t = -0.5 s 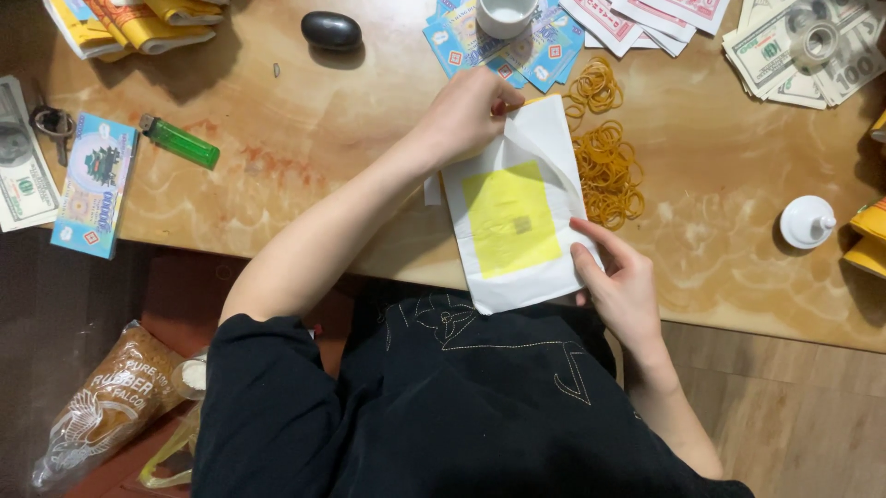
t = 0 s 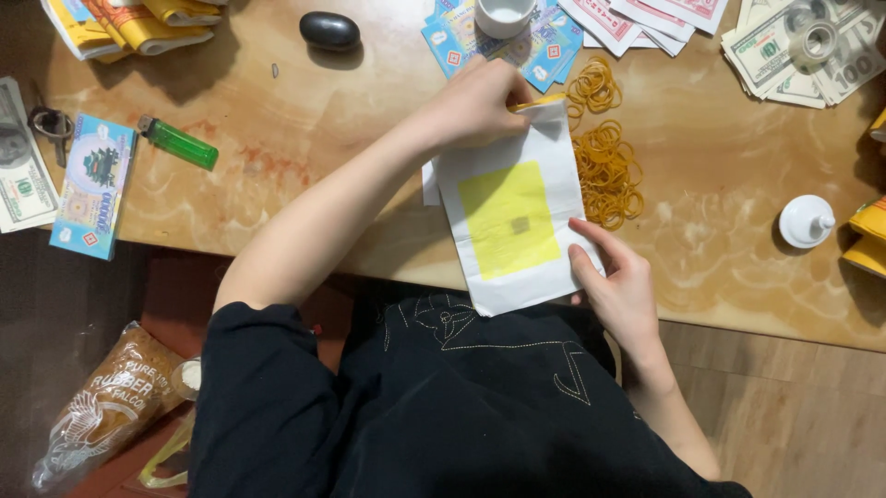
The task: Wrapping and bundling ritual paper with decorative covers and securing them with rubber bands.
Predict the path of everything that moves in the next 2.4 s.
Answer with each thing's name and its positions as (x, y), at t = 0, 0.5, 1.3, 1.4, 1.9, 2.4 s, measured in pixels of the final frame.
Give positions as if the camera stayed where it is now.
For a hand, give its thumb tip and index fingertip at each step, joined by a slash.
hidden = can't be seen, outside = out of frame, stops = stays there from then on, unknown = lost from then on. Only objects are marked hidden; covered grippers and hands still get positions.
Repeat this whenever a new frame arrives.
stack of white and yellow ritual paper with orange patterned cover: (514, 212) (559, 243) (545, 268) (548, 265) (545, 278) (554, 338)
left hand: (526, 119)/(527, 108) (584, 215)/(585, 181) (466, 264)/(489, 235) (457, 252)/(488, 228) (469, 270)/(486, 239) (452, 313)/(485, 311)
right hand: (570, 251)/(570, 222) (589, 277)/(638, 215) (595, 283)/(583, 246) (606, 283)/(591, 250) (604, 293)/(583, 238) (665, 335)/(635, 325)

